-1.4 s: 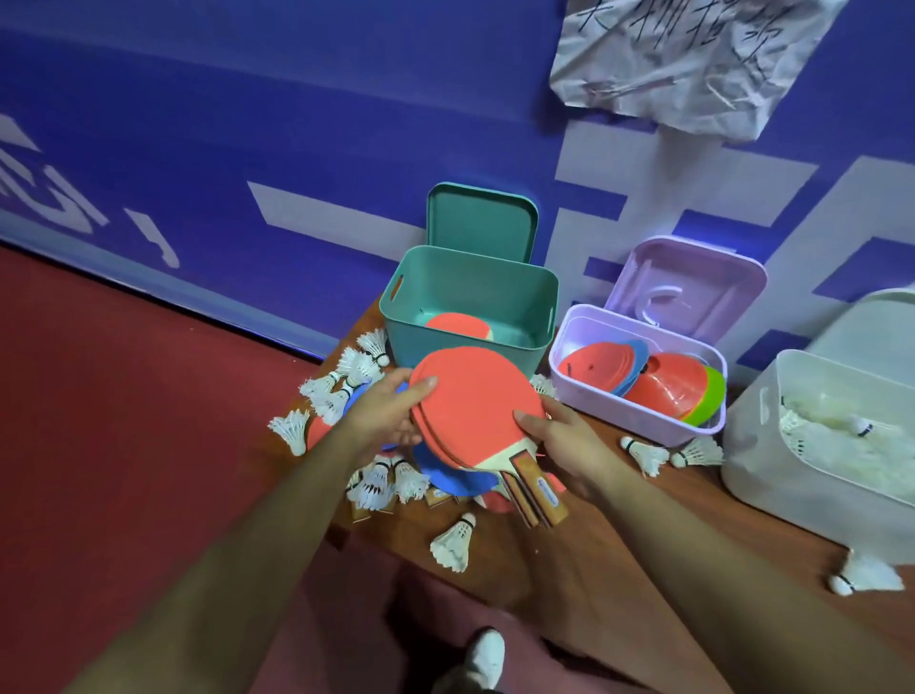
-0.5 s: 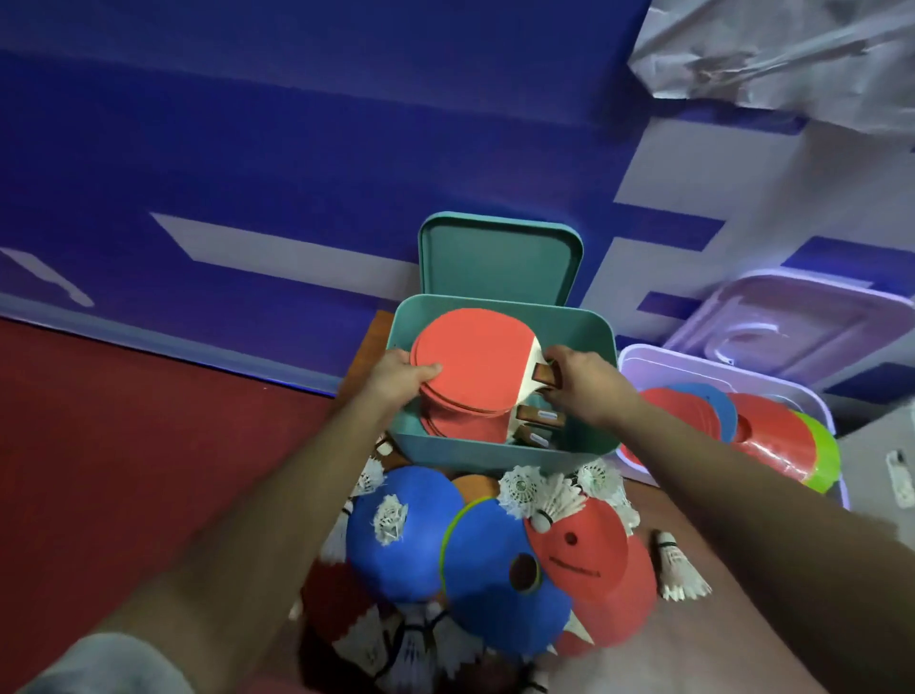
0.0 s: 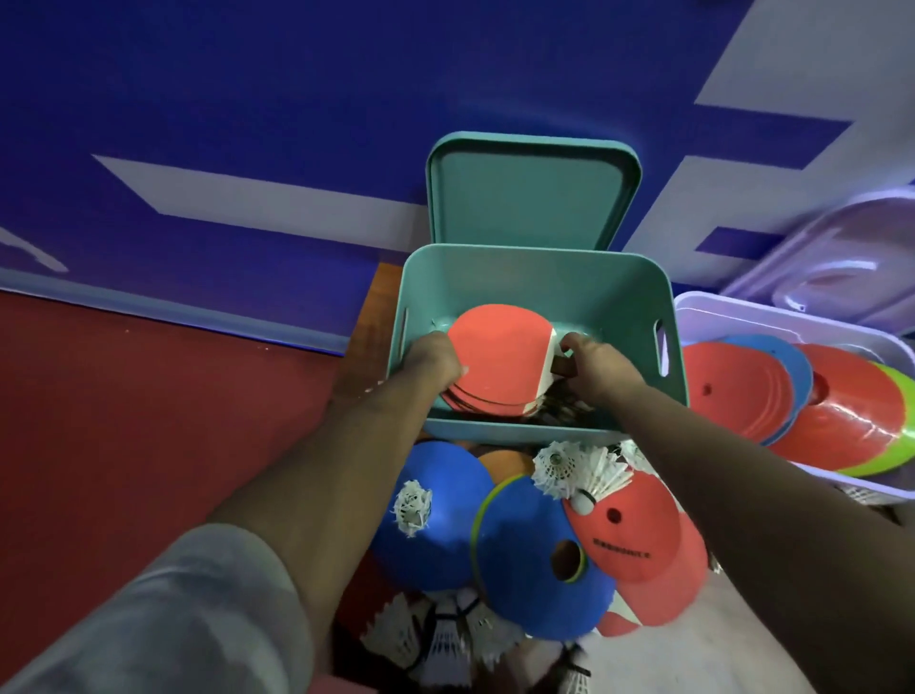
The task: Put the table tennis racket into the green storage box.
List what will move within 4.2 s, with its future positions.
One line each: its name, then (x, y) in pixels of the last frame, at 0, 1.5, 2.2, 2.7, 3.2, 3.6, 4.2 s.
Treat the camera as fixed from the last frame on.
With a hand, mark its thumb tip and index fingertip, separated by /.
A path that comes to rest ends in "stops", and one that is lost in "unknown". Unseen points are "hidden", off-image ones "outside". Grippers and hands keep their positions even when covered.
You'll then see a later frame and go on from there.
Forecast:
bunch of white shuttlecocks: (560, 469) (560, 464) (608, 482) (735, 582) (728, 564) (688, 563) (760, 573)
white shuttlecock: (600, 479) (600, 483) (657, 577) (739, 629) hidden hidden hidden
white shuttlecock: (738, 545) (738, 545) (738, 545) (738, 545) (738, 545) (692, 512) (741, 530)
left hand: (467, 365)/(438, 352) (550, 492)/(545, 468) (601, 492)/(595, 501) (740, 630)/(736, 575) (736, 615)/(723, 544) (686, 613)/(697, 535) (734, 611)/(767, 517)
right hand: (573, 380)/(565, 350) (620, 486)/(625, 477) (654, 606)/(686, 530) (745, 624)/(769, 541) (787, 580)/(779, 566) (724, 561)/(738, 533) (817, 593)/(793, 531)

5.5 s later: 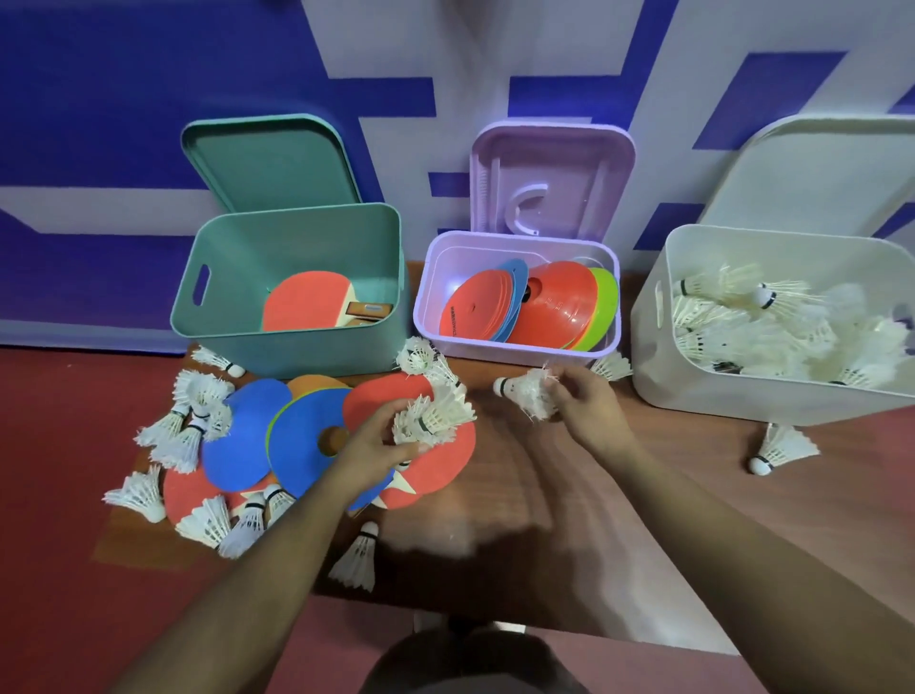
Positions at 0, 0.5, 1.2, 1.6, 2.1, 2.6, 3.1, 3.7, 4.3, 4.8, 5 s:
bunch of white shuttlecocks: (432, 419) (493, 391) (768, 311) (739, 304) (718, 301) (718, 301) hidden hidden hidden hidden hidden
red flat marker disc: (379, 402) (379, 402) (379, 402) (379, 402) (379, 402) (379, 402) (387, 407) (480, 433) (475, 449) (491, 432) (500, 380)
blue and green stacked disc cones: (315, 442) (315, 442) (315, 442) (315, 442) (315, 442) (315, 442) (315, 442) (336, 441) (349, 450) (380, 449) (398, 421)
left hand: (427, 452)/(420, 407) (469, 426)/(479, 373) (760, 339)/(751, 282) (736, 321)/(701, 291) (688, 327)/(686, 308) (500, 420)/(503, 411) (425, 438)/(400, 406) (368, 407)/(352, 393) (344, 444)/(321, 408) (356, 422)/(334, 426) (364, 403)/(342, 395)
right hand: (550, 383)/(543, 389) (542, 367)/(523, 384) (820, 312)/(821, 288) (778, 296)/(781, 273) (797, 294)/(792, 272) (611, 412)/(598, 396) (443, 414)/(442, 421) (496, 415)/(496, 397) (500, 434)/(491, 420) (530, 428)/(516, 409) (551, 380)/(536, 364)

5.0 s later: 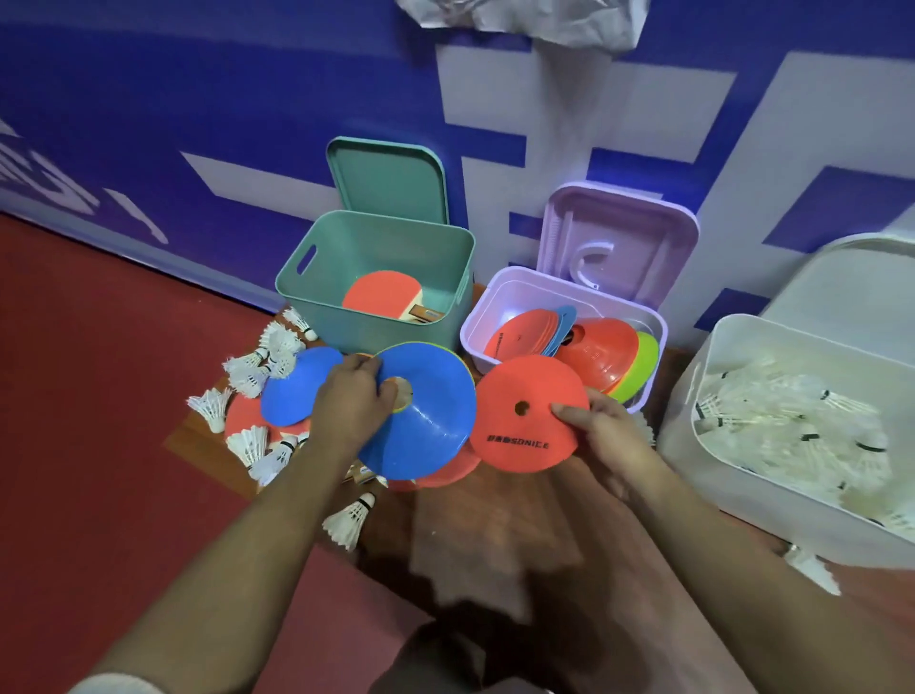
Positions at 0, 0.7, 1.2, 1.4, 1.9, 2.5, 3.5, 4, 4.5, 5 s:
red flat marker disc: (528, 414) (525, 361) (523, 330) stops
blue and green stacked disc cones: (415, 409) (497, 329) (649, 358) (646, 356) (592, 328) (582, 345) (594, 354) stops
orange disc cone: (364, 371) (364, 371) (364, 371) (364, 371) (364, 371) (364, 371) (364, 371) (364, 371) (360, 397) (377, 390)
blue disc cone: (299, 386) (299, 386) (299, 386) (299, 386) (299, 386) (299, 386) (299, 386) (299, 386) (300, 372) (271, 369)
left hand: (390, 382)/(377, 372) (476, 295)/(471, 283) (576, 338)/(567, 319) (568, 356)/(560, 311) (535, 324)/(541, 301) (544, 333)/(554, 302) (386, 448)/(390, 434) (305, 416)/(300, 394) (303, 404)/(303, 386) (328, 362)/(331, 378)
right hand: (551, 413)/(544, 395) (533, 307)/(531, 331) (678, 365)/(691, 355) (675, 367)/(688, 358) (631, 331)/(636, 328) (614, 360)/(620, 344) (473, 460)/(483, 452) (355, 424)/(370, 415) (355, 409)/(356, 398) (371, 412)/(375, 392)

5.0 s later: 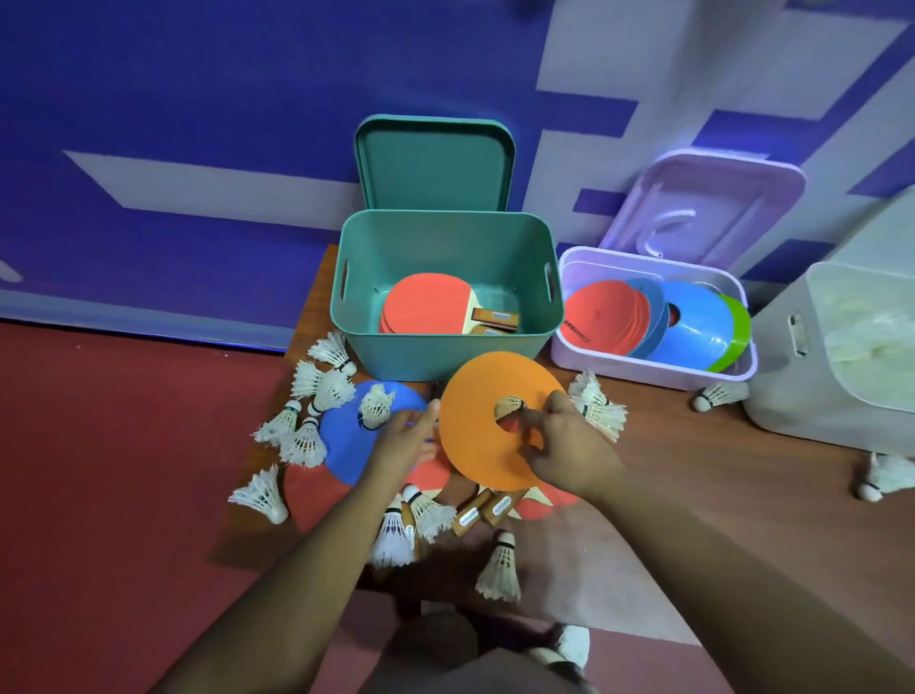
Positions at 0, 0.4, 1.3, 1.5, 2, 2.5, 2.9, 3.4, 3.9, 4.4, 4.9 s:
second pair of red table tennis rackets: (543, 498) (543, 498) (543, 498) (543, 498) (543, 498) (543, 498) (549, 462) (527, 457) (541, 435) (563, 390) (588, 334)
orange disc cone: (502, 419) (473, 424) (538, 437) (564, 436) (619, 432) (607, 428) (597, 425) (610, 451) (637, 444) (668, 423) hidden
blue disc cone: (369, 431) (369, 431) (445, 418) (485, 419) (558, 425) (617, 426) (635, 418) (643, 444) (668, 442) (691, 406) (728, 324)
left hand: (437, 403)/(435, 419) (431, 428)/(436, 417) (439, 404)/(424, 401) (493, 403)/(465, 388) (577, 417)/(562, 416) (627, 468)/(608, 415) (537, 446)/(529, 445) (540, 496)/(474, 457) (553, 462)/(509, 436) (574, 422)/(538, 401) (610, 379)/(579, 368)
right hand: (526, 450)/(510, 424) (528, 409)/(530, 420) (580, 424)/(573, 411) (605, 418)/(603, 407) (652, 433)/(652, 433) (657, 411)/(632, 419) (668, 432)/(665, 429) (687, 463)/(685, 460) (723, 454)/(717, 442) (781, 436)/(770, 417) (868, 350)/(855, 325)

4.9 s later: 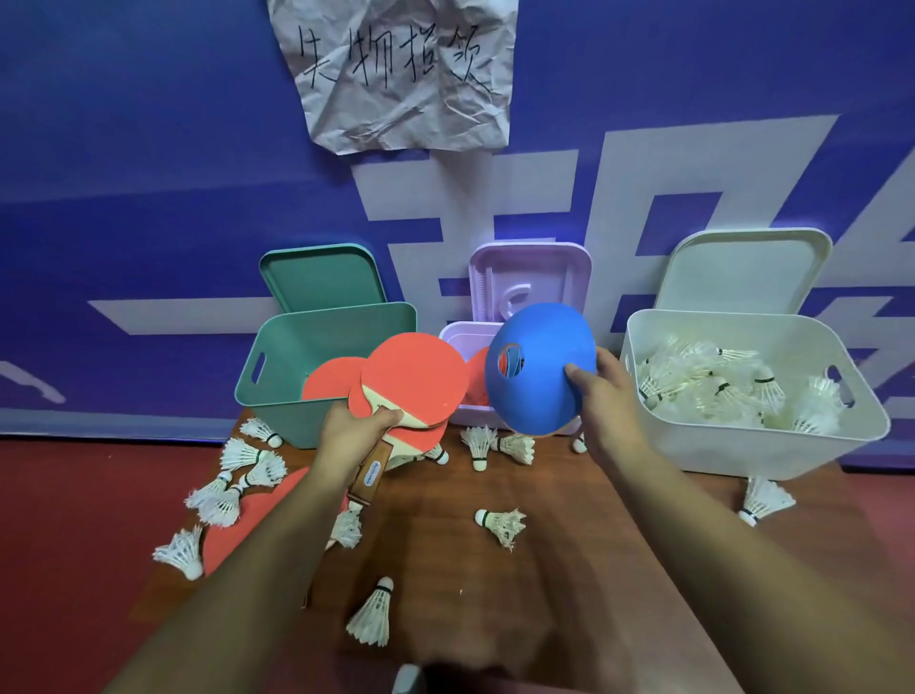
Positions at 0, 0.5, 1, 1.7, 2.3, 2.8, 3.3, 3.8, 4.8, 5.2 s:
second pair of red table tennis rackets: (410, 386) (441, 341) (446, 339) (309, 301) (280, 308) (301, 349) (327, 375) stops
bunch of white shuttlecocks: (279, 584) (279, 584) (279, 584) (279, 584) (279, 584) (279, 584) (279, 584) (279, 584) (290, 592) (294, 596)
left hand: (401, 416)/(383, 410) (429, 377)/(408, 377) (401, 362)/(407, 368) (294, 331)/(305, 318) (292, 331)/(294, 328) (296, 349)/(295, 359) (316, 380)/(304, 380) (292, 370)/(294, 364) (290, 550)/(272, 539) (293, 557)/(283, 541)
right hand: (565, 369)/(560, 353) (556, 361)/(577, 349) (474, 362)/(480, 356) (368, 333)/(365, 327) (307, 358)/(337, 347) (351, 377)/(358, 369) (370, 389)/(373, 378) (367, 380)/(369, 368) (356, 590)/(395, 580) (350, 594)/(368, 597)

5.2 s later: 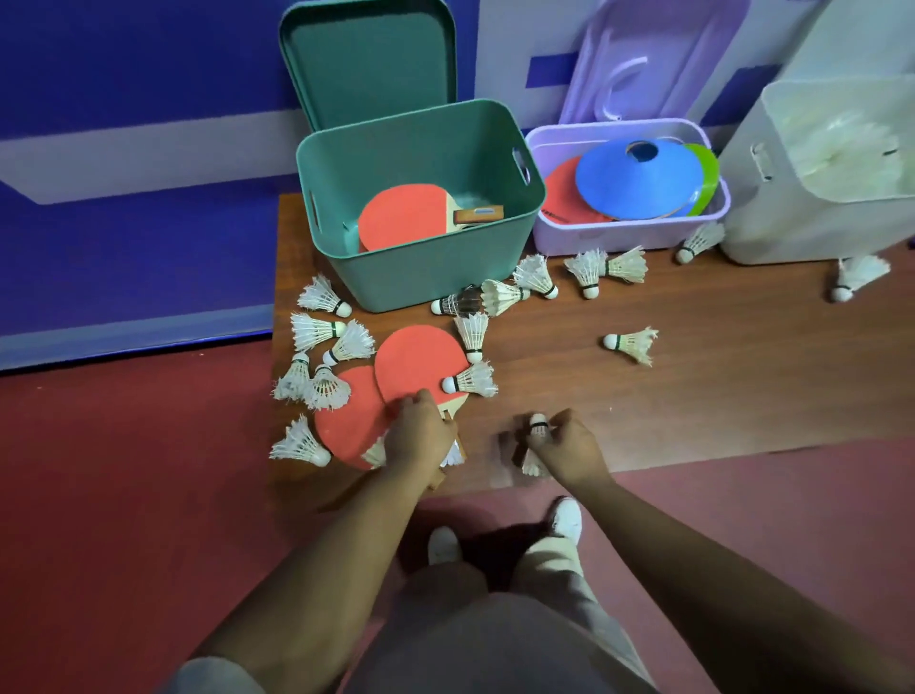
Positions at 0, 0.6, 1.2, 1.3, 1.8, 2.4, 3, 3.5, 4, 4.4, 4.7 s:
bunch of white shuttlecocks: (452, 452) (454, 398) (493, 394) (511, 387) (545, 342) (533, 358) (476, 418) (429, 557) (475, 547) (439, 522) (436, 502)
white shuttlecock: (535, 445) (470, 390) hidden hidden hidden hidden hidden hidden hidden hidden hidden
frayed yellowish shuttlecock: (632, 343) (632, 343) (632, 343) (632, 343) (626, 339) (581, 310) (481, 407) hidden hidden hidden hidden
white shuttlecock: (376, 454) (376, 454) (376, 454) (376, 454) (376, 454) (376, 454) (376, 454) (376, 454) (376, 454) (376, 454) (452, 536)
left hand: (447, 416)/(424, 404) (430, 391)/(433, 387) (498, 419)/(498, 381) (530, 413)/(525, 377) (562, 360)/(550, 335) (564, 370)/(544, 342) (513, 448)/(490, 400) (430, 631)/(440, 550) (467, 591)/(473, 543) (440, 549)/(442, 522) (432, 522)/(439, 506)
right hand: (532, 433)/(551, 430) (477, 402)/(477, 389) (516, 320)/(496, 351) (538, 313)/(516, 341) (632, 328)/(665, 326) (616, 314)/(619, 313) (521, 419)/(514, 426) (447, 609)/(435, 633) (514, 578)/(499, 575) (478, 529)/(484, 524) (459, 513)/(472, 496)

